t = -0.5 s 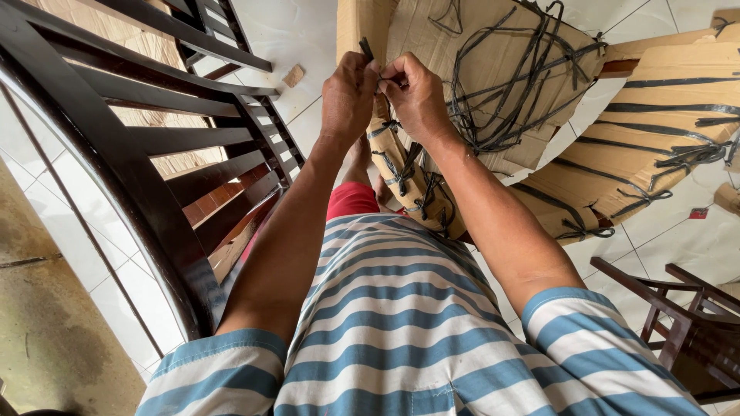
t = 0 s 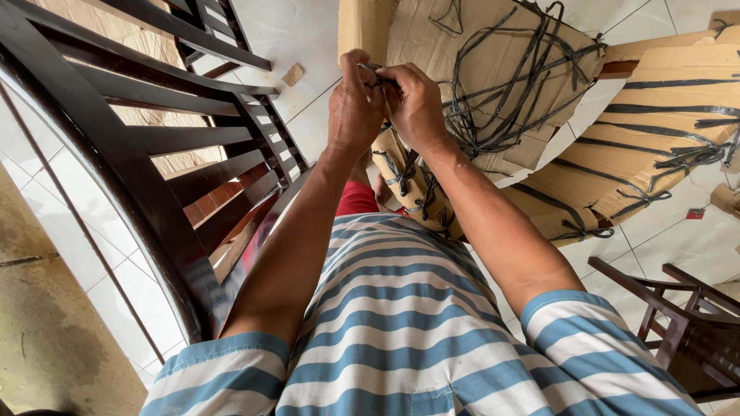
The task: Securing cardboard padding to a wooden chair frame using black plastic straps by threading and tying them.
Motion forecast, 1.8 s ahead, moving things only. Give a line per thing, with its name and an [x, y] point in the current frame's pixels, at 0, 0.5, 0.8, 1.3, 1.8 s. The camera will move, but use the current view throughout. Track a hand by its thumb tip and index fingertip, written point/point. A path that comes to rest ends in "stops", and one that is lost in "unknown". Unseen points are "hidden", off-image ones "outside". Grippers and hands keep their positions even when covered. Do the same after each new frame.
left hand: [370, 89]/[367, 62] [369, 87]/[371, 81] [371, 90]/[376, 84] [374, 92]/[372, 99] [362, 100]/[362, 101]
right hand: [387, 80]/[376, 74] [385, 90]/[382, 96] [381, 84]/[383, 97] [379, 82]/[385, 94] [389, 83]/[389, 88]

